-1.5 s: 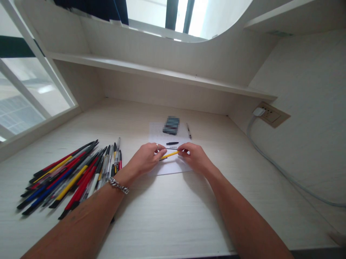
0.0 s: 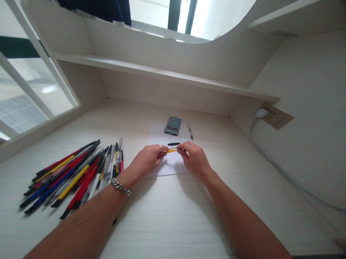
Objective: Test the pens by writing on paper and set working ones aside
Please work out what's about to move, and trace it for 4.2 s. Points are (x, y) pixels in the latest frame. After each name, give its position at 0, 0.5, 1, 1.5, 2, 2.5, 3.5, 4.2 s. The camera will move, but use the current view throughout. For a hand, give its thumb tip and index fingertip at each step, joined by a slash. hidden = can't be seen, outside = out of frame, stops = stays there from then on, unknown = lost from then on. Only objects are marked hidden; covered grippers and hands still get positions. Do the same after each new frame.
yellow pen (barrel with black clicker): (170, 151) (170, 150) (167, 146) (164, 145) (160, 143) (167, 149) (163, 148) (162, 148)
thin dark ink refill: (174, 150) (174, 150) (174, 150) (179, 141) (178, 144) (177, 148) (171, 147) (172, 147)
small metal pen spring: (175, 148) (175, 148) (175, 148) (175, 148) (175, 148) (176, 148) (179, 148) (182, 145)
left hand: (165, 153)/(170, 153) (166, 152)/(170, 152) (165, 149)/(168, 149) (161, 147)/(165, 146) (158, 145)/(161, 144) (163, 151)/(167, 151) (159, 150)/(165, 149) (159, 150)/(164, 148)
right hand: (180, 149)/(176, 151) (176, 149)/(174, 147) (182, 152)/(180, 150) (187, 145)/(184, 145) (188, 145)/(183, 146) (182, 147)/(178, 146) (181, 149)/(179, 150) (187, 146)/(183, 146)

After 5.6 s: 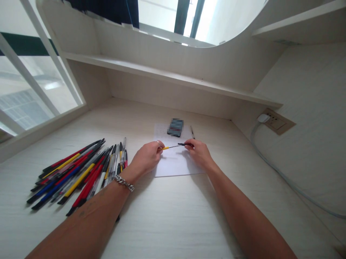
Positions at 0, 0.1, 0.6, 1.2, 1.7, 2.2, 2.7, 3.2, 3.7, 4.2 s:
yellow pen (barrel with black clicker): (164, 148) (164, 148) (164, 149) (165, 150) (167, 151) (170, 152) (171, 153) stops
black grip section of yellow pen: (184, 145) (187, 146) (188, 148) (188, 149) (184, 151) (181, 152) stops
left hand: (162, 151)/(165, 150) (162, 150)/(165, 150) (161, 151)/(165, 150) (161, 152)/(165, 151) (164, 153)/(168, 152) (166, 153)/(171, 154) (167, 154)/(172, 155) (166, 154)/(172, 154) (169, 155)/(173, 155) (170, 155)/(173, 156)
right hand: (186, 146)/(183, 145) (190, 148)/(186, 146) (191, 150)/(187, 148) (191, 150)/(187, 149) (188, 153)/(184, 150) (185, 153)/(181, 152) (185, 153)/(181, 152) (182, 153)/(180, 155) (182, 156)/(181, 151) (181, 156)/(180, 152)

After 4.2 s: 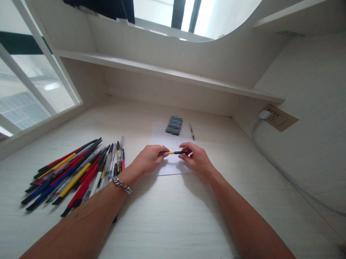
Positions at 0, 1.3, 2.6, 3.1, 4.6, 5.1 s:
yellow pen (barrel with black clicker): (170, 153) (171, 154) (200, 141) (217, 139) (200, 146) (175, 149)
black grip section of yellow pen: (180, 153) (178, 154) (200, 153) (202, 153) (183, 149) (161, 155)
left hand: (168, 153)/(171, 154) (168, 156)/(171, 154) (171, 154)/(169, 145) (170, 156)/(169, 153) (156, 164)/(161, 147) (155, 165)/(159, 151)
right hand: (180, 154)/(179, 150) (180, 152)/(180, 157) (195, 142)/(195, 143) (229, 128)/(216, 146) (181, 147)/(182, 148) (161, 154)/(161, 155)

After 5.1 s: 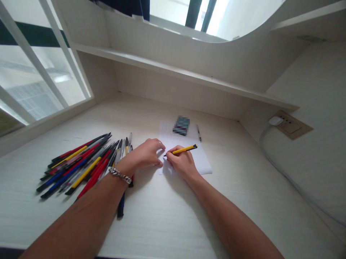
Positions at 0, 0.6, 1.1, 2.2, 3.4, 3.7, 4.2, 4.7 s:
yellow pen (barrel with black clicker): (183, 150) (182, 150) (199, 147) (190, 143) (209, 135) (205, 134) (202, 132) (201, 133)
black grip section of yellow pen: (169, 155) (169, 155) (178, 149) (176, 143) hidden hidden hidden hidden
left hand: (162, 164)/(166, 150) (162, 165)/(166, 153) (167, 159)/(168, 148) (176, 146)/(173, 143) (172, 153)/(174, 147) (172, 154)/(174, 150) stops
right hand: (169, 153)/(168, 154) (169, 155)/(168, 156) (184, 141)/(181, 147) (202, 135)/(194, 142) (211, 140)/(209, 140) (207, 138)/(205, 139) (201, 136)/(201, 138) (201, 136)/(202, 138)

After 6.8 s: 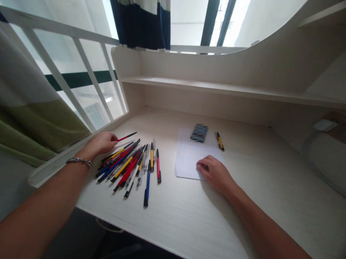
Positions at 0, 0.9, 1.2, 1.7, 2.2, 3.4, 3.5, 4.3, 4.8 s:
right hand: (200, 165)/(196, 166) (219, 155)/(215, 156) (214, 157)/(210, 157) (211, 159)/(207, 159) (209, 156)/(206, 158) (206, 159)/(206, 155) (207, 156)/(205, 156) (206, 159)/(205, 156) (205, 159)/(204, 156)

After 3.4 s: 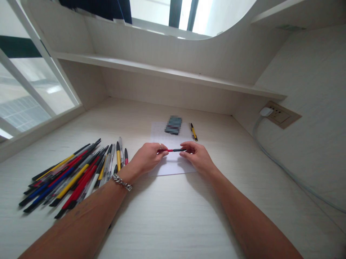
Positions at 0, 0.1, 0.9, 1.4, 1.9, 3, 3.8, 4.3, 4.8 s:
red pen (barrel with black clicker): (169, 150) (170, 150) (169, 151) (169, 150) hidden (160, 148) stops
black grip section of red pen: (178, 150) (178, 150) (178, 150) (179, 150) (177, 150) (178, 142) (174, 143) stops
right hand: (181, 152)/(180, 148) (181, 149)/(180, 149) (180, 152)/(179, 149) (179, 153)/(179, 149) (179, 153)/(177, 150) (181, 143)/(178, 142) (177, 148)/(173, 147) (182, 146)/(178, 145) (180, 146)/(177, 144)

